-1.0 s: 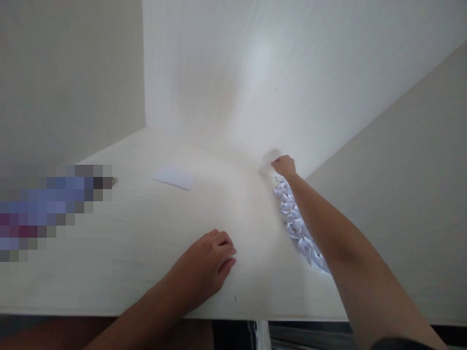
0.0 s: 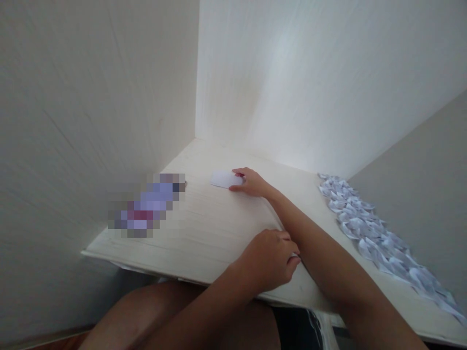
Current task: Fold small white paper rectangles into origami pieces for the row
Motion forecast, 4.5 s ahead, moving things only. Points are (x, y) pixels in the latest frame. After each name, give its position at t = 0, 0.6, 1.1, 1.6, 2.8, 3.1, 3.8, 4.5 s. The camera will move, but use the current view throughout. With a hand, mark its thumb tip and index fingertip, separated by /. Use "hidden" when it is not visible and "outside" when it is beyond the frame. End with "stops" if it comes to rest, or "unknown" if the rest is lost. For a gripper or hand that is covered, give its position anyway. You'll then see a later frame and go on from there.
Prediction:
stack of white paper rectangles: (226, 180) (230, 182) (237, 192) (269, 204) (241, 207) (241, 209) (243, 212) (246, 214)
left hand: (299, 259)/(297, 258) (295, 233)/(298, 231) (249, 175)/(218, 153) (274, 202)/(275, 176) (215, 169)/(240, 176) (215, 169)/(240, 177) (217, 171)/(243, 180) (219, 170)/(243, 180)
right hand: (230, 187)/(231, 170) (234, 187)/(231, 173) (244, 196)/(241, 181) (267, 176)/(240, 189) (241, 217)/(240, 213) (240, 221)/(238, 216) (243, 220)/(240, 221) (244, 229)/(242, 222)

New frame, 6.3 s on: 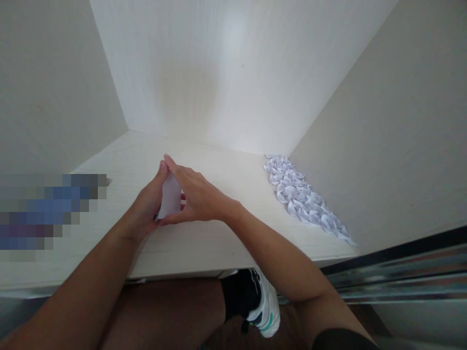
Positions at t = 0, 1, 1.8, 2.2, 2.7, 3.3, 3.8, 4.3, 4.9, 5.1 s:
stack of white paper rectangles: (170, 197) (160, 192) (162, 197) (163, 194) (154, 158) hidden hidden hidden (155, 161) (155, 161)
single white paper sheet: hidden hidden (169, 191) (197, 155) (202, 165) (203, 162) (193, 169) stops
left hand: (167, 161)/(190, 170) (156, 160)/(182, 168) (157, 163)/(184, 171) (146, 160)/(167, 167) (171, 150)/(156, 141) (179, 151)/(176, 139) (184, 165)/(178, 159) (183, 174)/(180, 160) (180, 177)/(180, 166) (182, 180)/(183, 164)
right hand: (160, 220)/(161, 150) (158, 220)/(158, 154) (173, 181)/(170, 174) (205, 152)/(205, 159) (212, 160)/(210, 164) (211, 159)/(212, 163) (202, 167)/(208, 161) (201, 174)/(205, 171) (204, 181)/(210, 181) (205, 175)/(208, 175)

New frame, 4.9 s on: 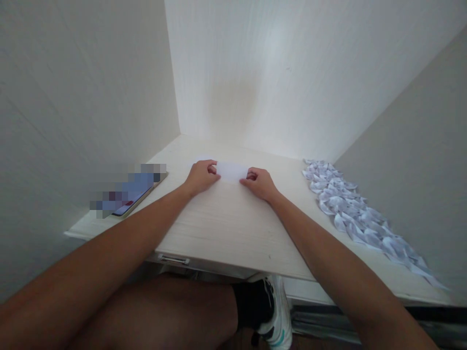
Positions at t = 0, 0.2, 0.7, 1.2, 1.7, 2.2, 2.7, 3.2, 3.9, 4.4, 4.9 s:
single white paper sheet: (231, 172) (232, 171) (237, 182) (237, 185) (228, 171) (229, 175) (228, 176) (228, 177) (229, 175) (228, 181) (227, 181)
left hand: (219, 177)/(220, 167) (221, 179)/(222, 165) (219, 189)/(228, 171) (226, 190)/(234, 183) (226, 177)/(222, 181) (226, 174)/(222, 162) (227, 174)/(223, 165) stops
right hand: (241, 182)/(247, 182) (242, 176)/(245, 176) (244, 170)/(242, 164) (241, 167)/(252, 167) (235, 176)/(235, 174) (233, 174)/(236, 174) (234, 173)/(237, 167) (233, 176)/(236, 167) (234, 172)/(239, 163) (233, 174)/(237, 169) (233, 175)/(237, 168)

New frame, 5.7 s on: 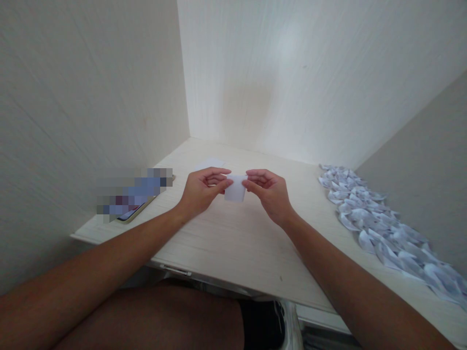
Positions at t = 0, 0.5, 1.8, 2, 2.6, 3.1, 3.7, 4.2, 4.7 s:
single white paper sheet: (235, 188) (236, 189) (236, 190) (235, 186) (237, 187) (238, 186) (243, 166) (256, 163) (249, 164)
left hand: (235, 181)/(231, 173) (236, 182)/(233, 176) (236, 185)/(233, 182) (233, 182)/(235, 183) (234, 187)/(238, 190) (235, 184)/(238, 180) (260, 174)/(258, 176) (215, 156)/(212, 160) (251, 172)/(245, 177)
right hand: (241, 182)/(246, 174) (242, 179)/(244, 177) (241, 181)/(239, 187) (241, 181)/(237, 183) (240, 186)/(237, 188) (243, 184)/(240, 190) (252, 172)/(251, 181) (260, 166)/(259, 175) (255, 170)/(254, 177)

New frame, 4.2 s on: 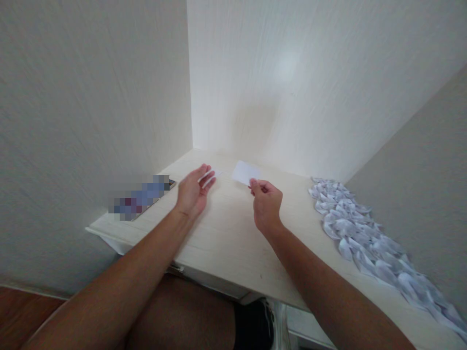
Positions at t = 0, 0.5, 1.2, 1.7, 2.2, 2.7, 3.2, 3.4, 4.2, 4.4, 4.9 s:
single white paper sheet: (245, 173) (238, 174) (232, 193) (230, 189) (229, 191) (229, 193) (226, 188) (226, 191) (233, 187) (228, 179) (231, 180)
left hand: (211, 166)/(207, 169) (238, 181)/(235, 185) (231, 187)/(228, 190) (228, 190)/(216, 188) (227, 195)/(227, 191) (224, 202)/(233, 183) (227, 185)/(224, 186) (228, 190)/(224, 191) (227, 194)/(230, 190) (225, 186)/(225, 183) (225, 188)/(226, 186)
right hand: (248, 176)/(248, 184) (243, 179)/(243, 186) (235, 184)/(237, 191) (235, 184)/(243, 178) (229, 191)/(234, 187) (229, 192)/(233, 184) (232, 186)/(233, 187) (229, 190)/(232, 193) (236, 185)/(245, 183) (231, 189)/(236, 180) (233, 184)/(233, 189)

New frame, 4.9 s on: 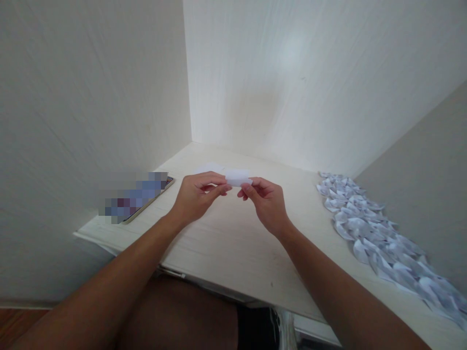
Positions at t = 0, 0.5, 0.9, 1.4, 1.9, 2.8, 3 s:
single white paper sheet: (237, 178) (240, 180) (240, 183) (240, 183) (241, 183) (240, 186) (239, 189)
left hand: (232, 187)/(232, 186) (234, 186)/(230, 186) (240, 184)/(234, 173) (241, 185)/(235, 175) (239, 179)/(235, 174) (240, 182)/(237, 180) (240, 184)/(236, 182)
right hand: (240, 183)/(240, 188) (242, 181)/(244, 191) (242, 182)/(247, 190) (239, 188)/(247, 172) (242, 182)/(246, 175) (242, 183)/(244, 178) (241, 183)/(241, 188)

